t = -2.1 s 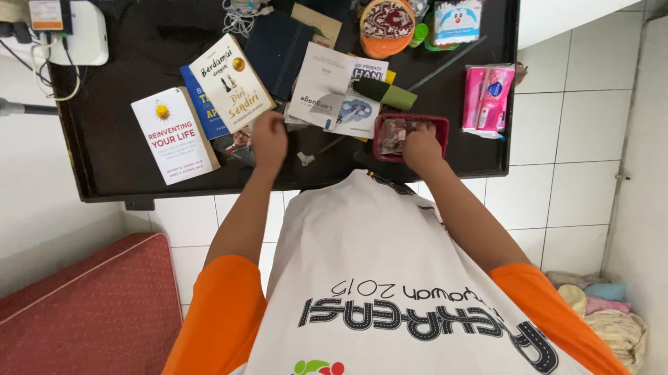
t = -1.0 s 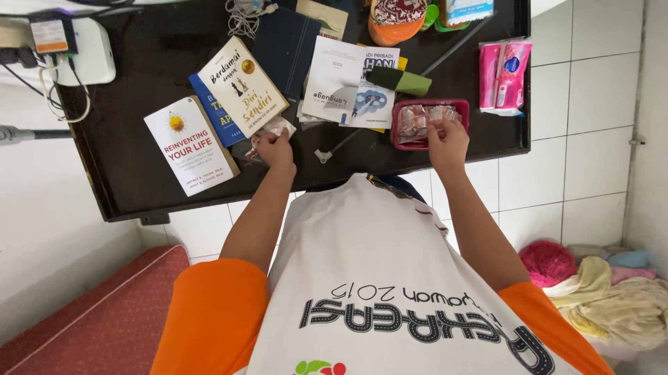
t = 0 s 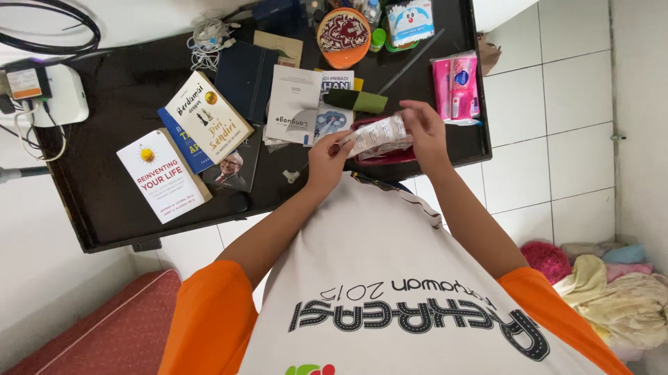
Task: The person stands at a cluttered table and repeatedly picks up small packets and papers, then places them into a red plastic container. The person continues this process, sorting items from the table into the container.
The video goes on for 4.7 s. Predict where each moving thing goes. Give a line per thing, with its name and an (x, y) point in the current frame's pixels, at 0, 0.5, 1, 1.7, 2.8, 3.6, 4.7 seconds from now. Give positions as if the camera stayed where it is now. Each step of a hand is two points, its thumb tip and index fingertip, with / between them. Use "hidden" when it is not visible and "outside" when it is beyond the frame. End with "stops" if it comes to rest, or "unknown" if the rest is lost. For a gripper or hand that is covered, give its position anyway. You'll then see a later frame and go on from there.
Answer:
silver foil pill strip: (377, 138) (386, 142) (383, 138) (382, 138) (394, 138) (396, 129) (396, 129)
left hand: (350, 142)/(350, 132) (372, 140)/(371, 143) (371, 125)/(369, 137) (369, 140)/(372, 150) (378, 147)/(381, 149) (263, 148)/(257, 144) (264, 147)/(264, 148)
right hand: (407, 112)/(401, 102) (406, 136)/(403, 132) (403, 136)/(400, 137) (397, 137)/(392, 139) (410, 144)/(405, 138) (302, 146)/(302, 144) (292, 131)/(301, 137)

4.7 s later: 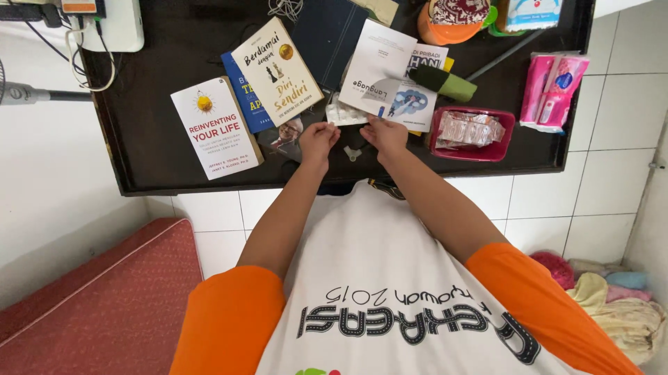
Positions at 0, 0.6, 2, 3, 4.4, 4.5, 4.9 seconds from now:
large white blister pack: (348, 114) (412, 130) (471, 141) (462, 138) (469, 135) (474, 135) (480, 139)
left hand: (332, 125)/(330, 125) (383, 142)/(382, 141) (461, 157)/(447, 142) (445, 158)/(451, 148) (467, 151)/(463, 155) (468, 148)/(470, 152) (356, 128)/(348, 122)
right hand: (371, 115)/(375, 122) (436, 140)/(440, 142) (500, 152)/(498, 147) (467, 160)/(465, 144) (465, 149)/(463, 151) (468, 150)/(464, 147) (461, 142)/(456, 136)

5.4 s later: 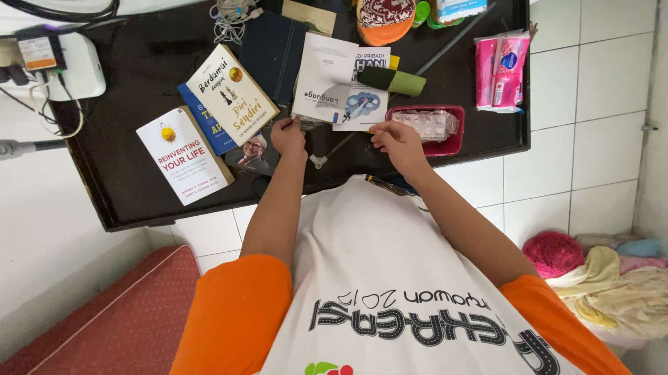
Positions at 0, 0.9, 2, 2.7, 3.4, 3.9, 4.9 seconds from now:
small white blister pack: (306, 120) (306, 120) (417, 125) (403, 131) (395, 128) (398, 128) (420, 126)
clear plastic packet: (308, 131) (308, 131) (308, 131) (308, 131) (287, 126) (287, 123) (357, 128)
left hand: (295, 118)/(290, 121) (297, 124)/(293, 128) (392, 126)/(386, 131) (378, 130)/(374, 138) (280, 132)/(275, 129) (291, 123)/(270, 120) (347, 140)/(353, 150)
right hand: (378, 132)/(372, 129) (381, 136)/(374, 132) (426, 125)/(424, 126) (416, 132)/(420, 129) (412, 133)/(417, 120) (405, 137)/(412, 122) (394, 110)/(377, 117)

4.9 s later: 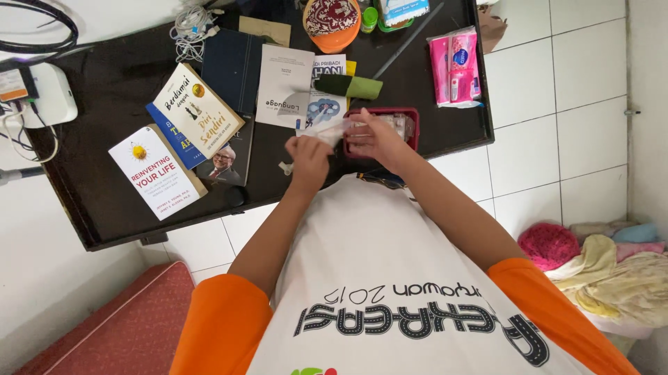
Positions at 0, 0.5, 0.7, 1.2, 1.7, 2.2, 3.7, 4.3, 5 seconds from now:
red plastic container: (382, 132) (382, 132) (382, 132) (382, 132) (382, 132) (382, 132) (388, 137) (407, 138) (418, 131)
clear plastic packet: (326, 131) (379, 146) (384, 148) (377, 138) (375, 132) (377, 125) (387, 131) (400, 130) (400, 130)
left hand: (321, 144)/(328, 153) (368, 137)/(369, 146) (372, 141)/(377, 139) (364, 135)/(369, 132) (352, 142)/(358, 139) (370, 148)/(372, 129) (375, 149)/(383, 133) (392, 158)/(331, 140) (369, 141)/(379, 141)
right hand: (361, 111)/(349, 119) (372, 139)/(368, 118) (377, 146)/(368, 114) (381, 128)/(373, 124) (384, 128)/(380, 120) (376, 145)/(378, 122) (412, 115)/(401, 106) (400, 99)/(390, 96) (400, 99)/(396, 102)

